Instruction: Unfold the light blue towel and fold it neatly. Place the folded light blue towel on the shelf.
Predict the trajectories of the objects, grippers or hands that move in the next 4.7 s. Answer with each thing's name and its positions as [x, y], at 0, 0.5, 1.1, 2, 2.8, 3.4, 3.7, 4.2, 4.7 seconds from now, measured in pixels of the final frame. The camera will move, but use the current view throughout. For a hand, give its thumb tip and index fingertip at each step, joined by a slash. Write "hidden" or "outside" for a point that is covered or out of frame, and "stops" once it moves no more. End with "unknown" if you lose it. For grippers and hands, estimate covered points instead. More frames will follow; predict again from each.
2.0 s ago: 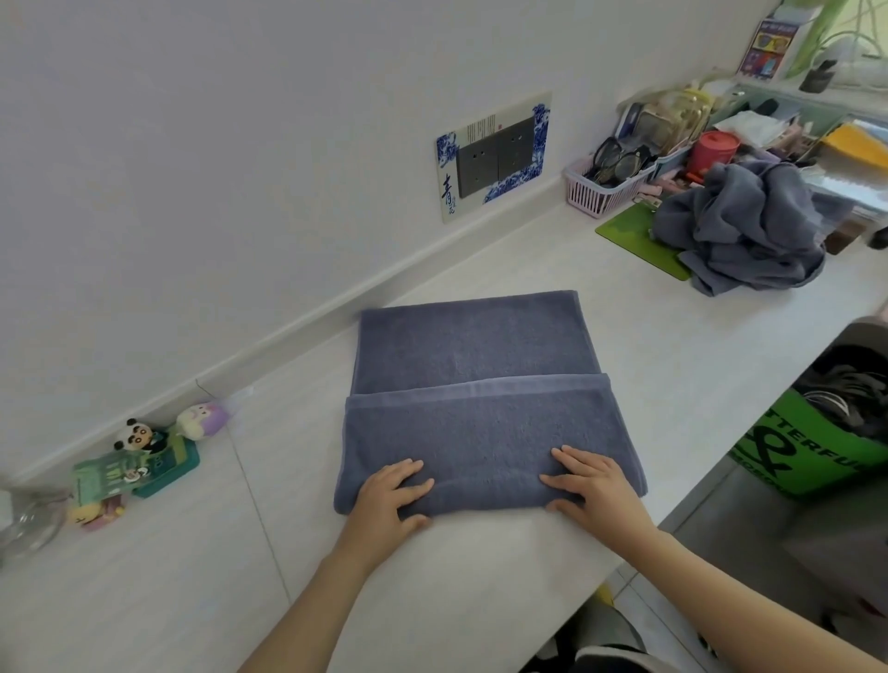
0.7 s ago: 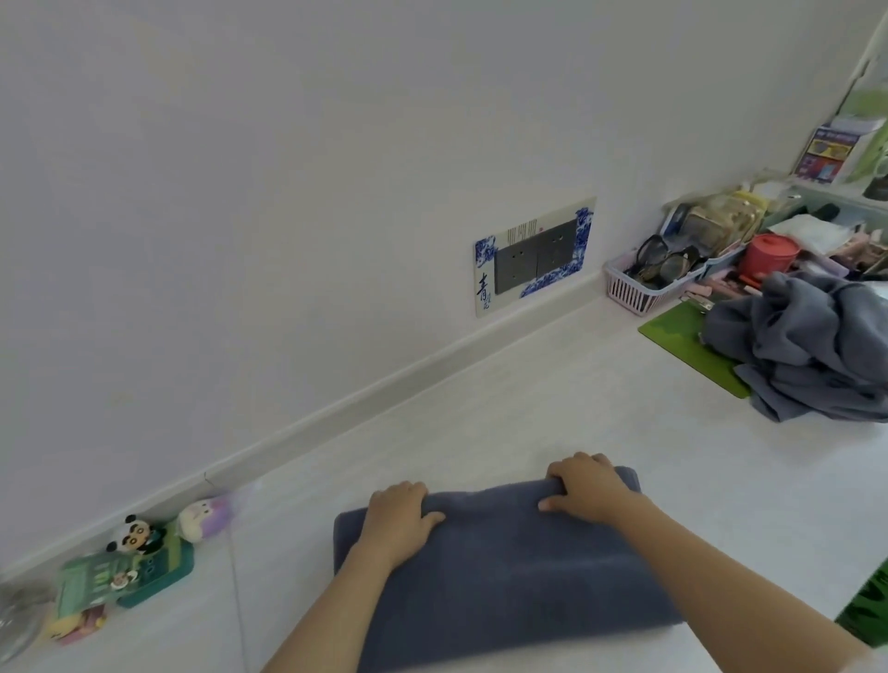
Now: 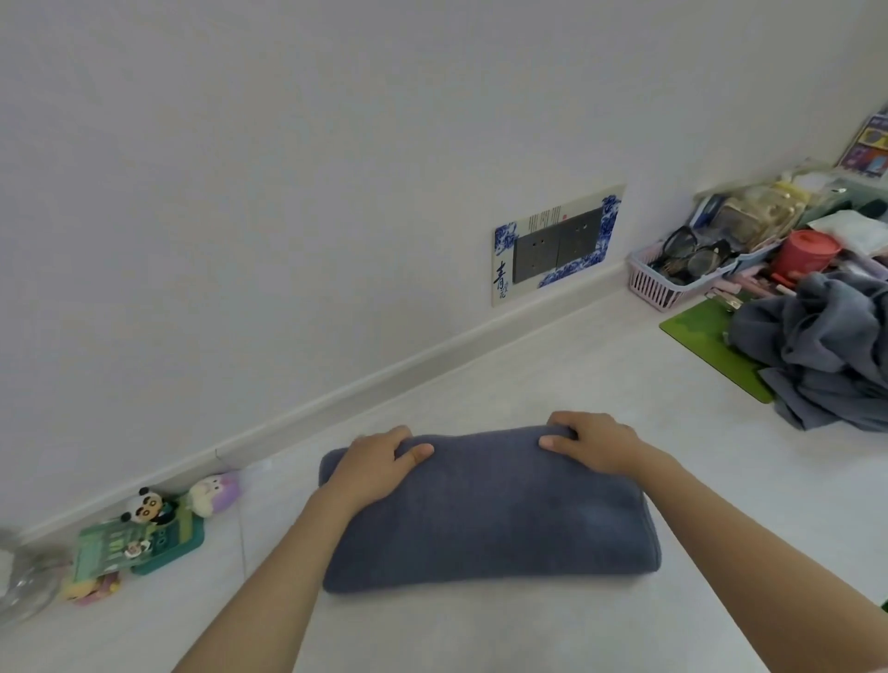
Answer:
light blue towel: [490, 509] [473, 523] [474, 515] [507, 512] [598, 475] [638, 476] [639, 477] [614, 492] [505, 588]
left hand: [427, 442]/[408, 458] [443, 553]/[426, 572] [428, 507]/[410, 489] [431, 453]/[397, 440] [644, 430]/[586, 392] [589, 443]/[556, 427] [594, 458]/[558, 435] [554, 478]/[512, 498] [428, 571]/[422, 577]
right hand: [537, 433]/[557, 442] [551, 514]/[557, 519] [506, 484]/[511, 450] [476, 468]/[463, 463] [671, 426]/[623, 455] [635, 491]/[635, 451] [628, 466]/[623, 426] [609, 476]/[629, 430] [489, 520]/[485, 494]

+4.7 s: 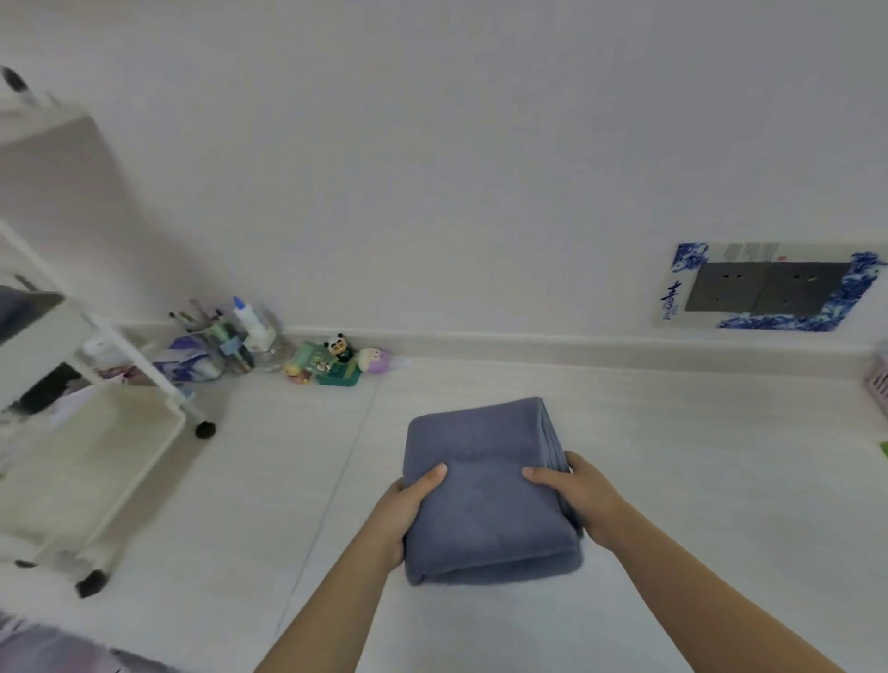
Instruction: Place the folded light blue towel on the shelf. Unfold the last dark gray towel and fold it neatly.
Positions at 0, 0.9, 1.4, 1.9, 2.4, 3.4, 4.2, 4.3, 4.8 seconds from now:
light blue towel: [487, 493] [127, 377] [178, 443] [142, 449] [116, 470] [99, 462] stops
left hand: [452, 464]/[450, 473] outside [33, 463]/[4, 468] [59, 445]/outside [90, 457]/[46, 472] [394, 390]/[403, 378] outside outside outside
right hand: [518, 469]/[533, 458] [59, 331]/[88, 333] [113, 401]/[149, 371] [95, 411]/[93, 382] [91, 436]/[93, 422] [454, 404]/[454, 381] outside outside outside

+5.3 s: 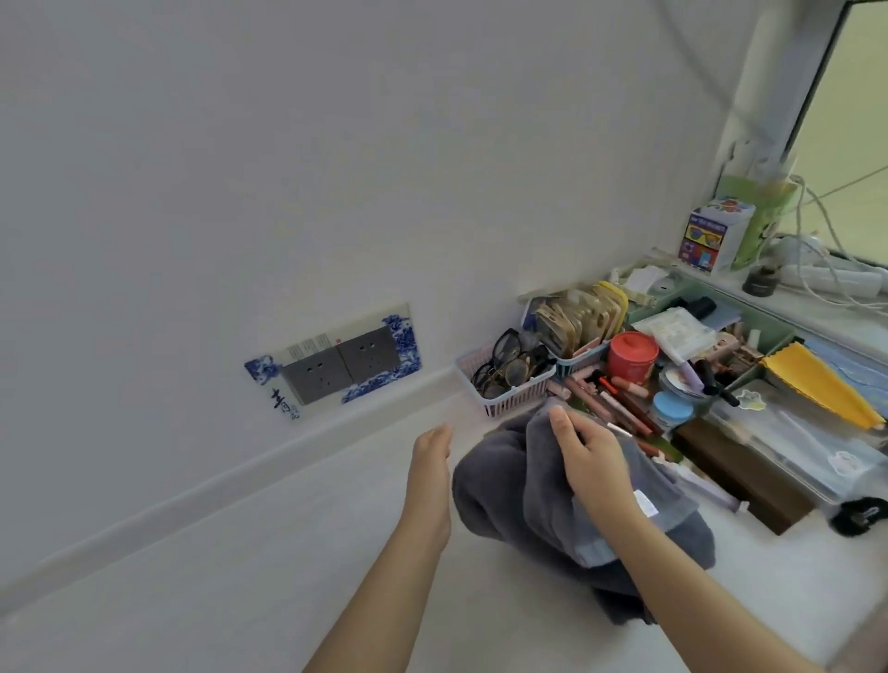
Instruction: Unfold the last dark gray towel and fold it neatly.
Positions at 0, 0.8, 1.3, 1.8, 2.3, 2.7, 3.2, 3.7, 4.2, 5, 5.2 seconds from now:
dark gray towel: [558, 502] [399, 652] outside outside outside outside outside outside outside outside outside
left hand: [451, 425]/[462, 429] [35, 651]/[114, 620] outside outside unknown
right hand: [553, 410]/[539, 431] [159, 557]/[99, 609] outside outside outside outside outside outside outside outside/[284, 654] [310, 645]/[317, 606]

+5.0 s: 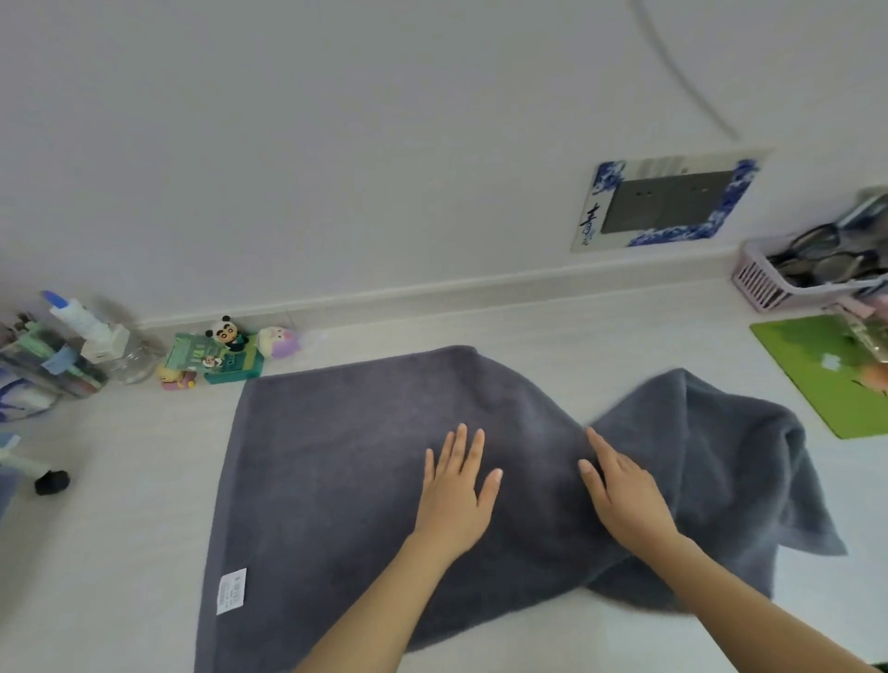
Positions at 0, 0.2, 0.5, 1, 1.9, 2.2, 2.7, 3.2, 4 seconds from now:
dark gray towel: [506, 500] [539, 503] [540, 484] [578, 466] [548, 455] [544, 463] [546, 459] [577, 432] [556, 440]
left hand: [498, 470]/[478, 423] [562, 450]/[534, 410] [532, 435]/[494, 409] [527, 425]/[492, 402] [546, 450]/[519, 415] [533, 443]/[506, 415] [535, 435]/[503, 402] [594, 429]/[541, 396] [600, 529]/[588, 524]
right hand: [583, 458]/[589, 428] [627, 428]/[618, 405] [625, 425]/[621, 407] [719, 386]/[745, 404] [754, 343]/[747, 369] [654, 417]/[668, 452] [697, 341]/[706, 368] [693, 400]/[652, 386] [695, 488]/[691, 452]

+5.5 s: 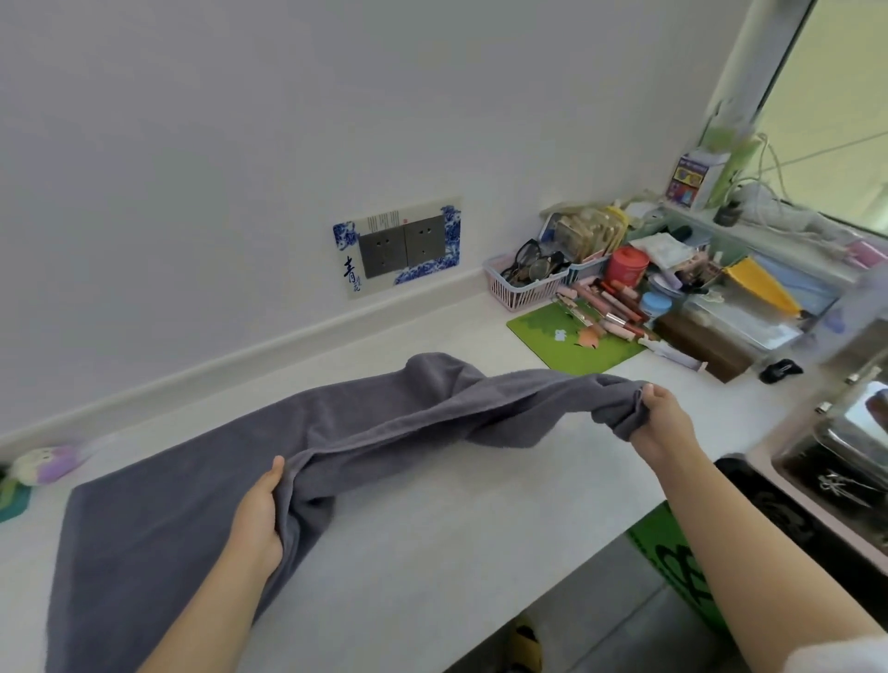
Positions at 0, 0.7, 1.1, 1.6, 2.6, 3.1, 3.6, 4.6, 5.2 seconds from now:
dark gray towel: [340, 444] [359, 475] [363, 472] [370, 486] [503, 423] [495, 412] [515, 427] [622, 348] [418, 402]
left hand: [289, 457]/[316, 463] [391, 504]/[385, 493] [405, 486]/[415, 497] [455, 474]/[457, 467] [568, 364]/[553, 373] [547, 338]/[539, 355] [574, 346]/[548, 350] [608, 217]/[620, 217] [363, 259]/[377, 253]
right hand: [643, 394]/[621, 390] [551, 441]/[551, 419] [541, 413]/[535, 430] [618, 489]/[620, 505] [599, 376]/[605, 391] [596, 350]/[598, 371] [604, 369]/[613, 378] [733, 274]/[746, 304] [485, 295]/[472, 321]

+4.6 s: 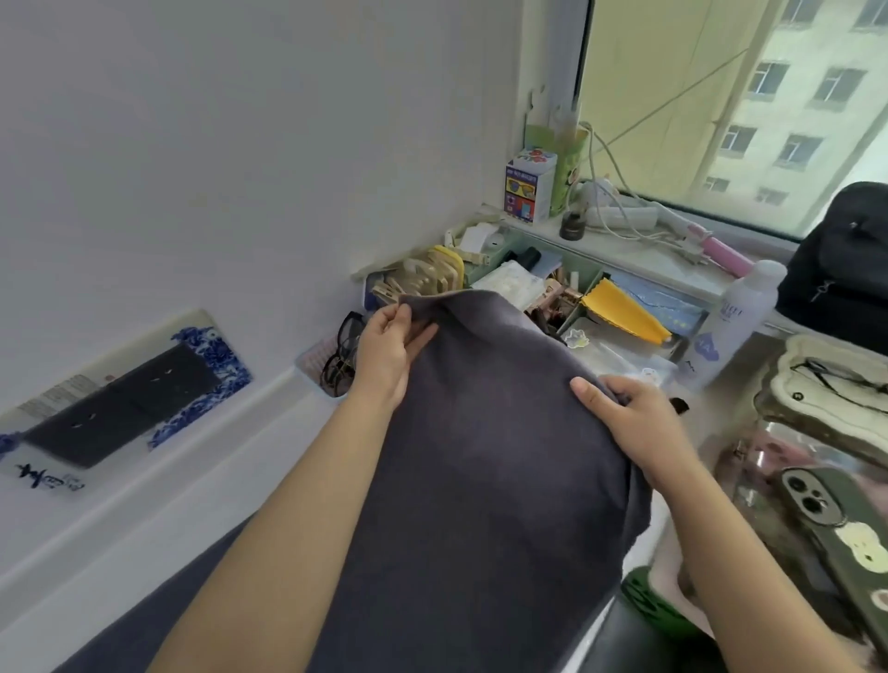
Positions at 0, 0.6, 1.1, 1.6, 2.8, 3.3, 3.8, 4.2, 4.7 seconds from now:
dark gray towel: [451, 527] outside outside outside outside outside outside outside outside
left hand: [404, 307]/[417, 307] outside outside outside outside outside outside outside unknown
right hand: [571, 378]/[595, 417] outside outside outside outside outside outside outside outside

